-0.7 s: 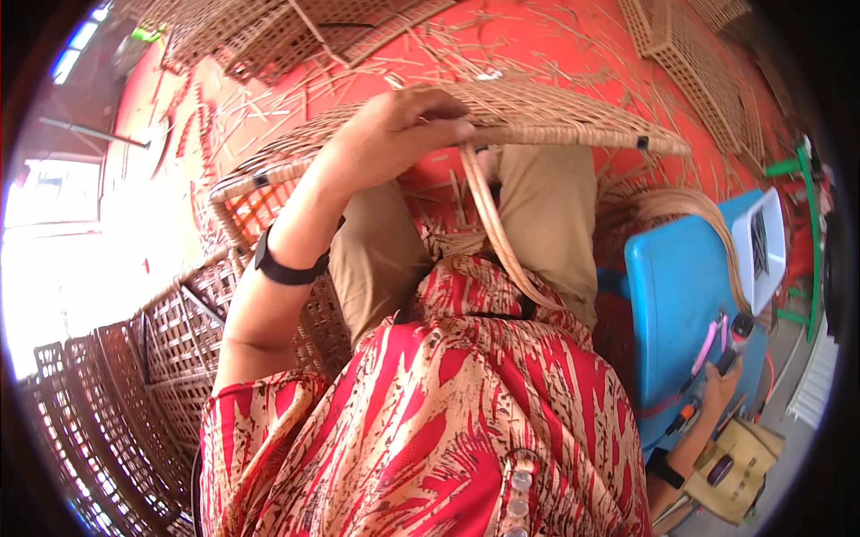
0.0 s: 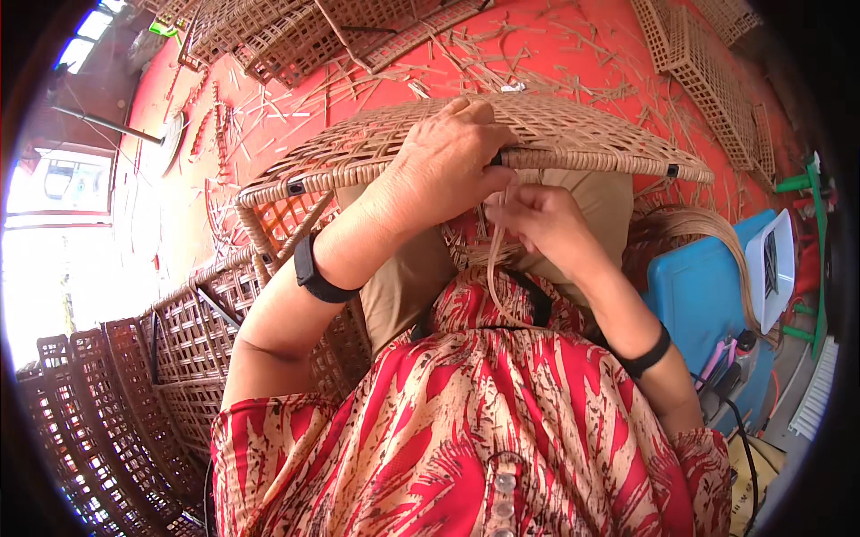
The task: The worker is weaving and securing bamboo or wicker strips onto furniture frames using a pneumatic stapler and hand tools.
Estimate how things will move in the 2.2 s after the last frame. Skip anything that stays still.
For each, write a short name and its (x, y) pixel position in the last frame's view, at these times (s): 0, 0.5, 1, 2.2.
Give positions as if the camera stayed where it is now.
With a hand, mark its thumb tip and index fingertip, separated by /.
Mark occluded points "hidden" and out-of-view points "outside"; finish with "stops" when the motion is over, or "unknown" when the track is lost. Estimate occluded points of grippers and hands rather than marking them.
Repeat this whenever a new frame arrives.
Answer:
bunch of tan wicker strips: (497, 242) (493, 226) (517, 199) (537, 213)
left hand: (509, 174)/(508, 137) (509, 174)/(519, 139) (506, 130)/(517, 124) (497, 139)/(503, 124)
right hand: (490, 212)/(491, 218) (511, 144)/(503, 135) (503, 183)/(499, 177) (516, 154)/(506, 144)

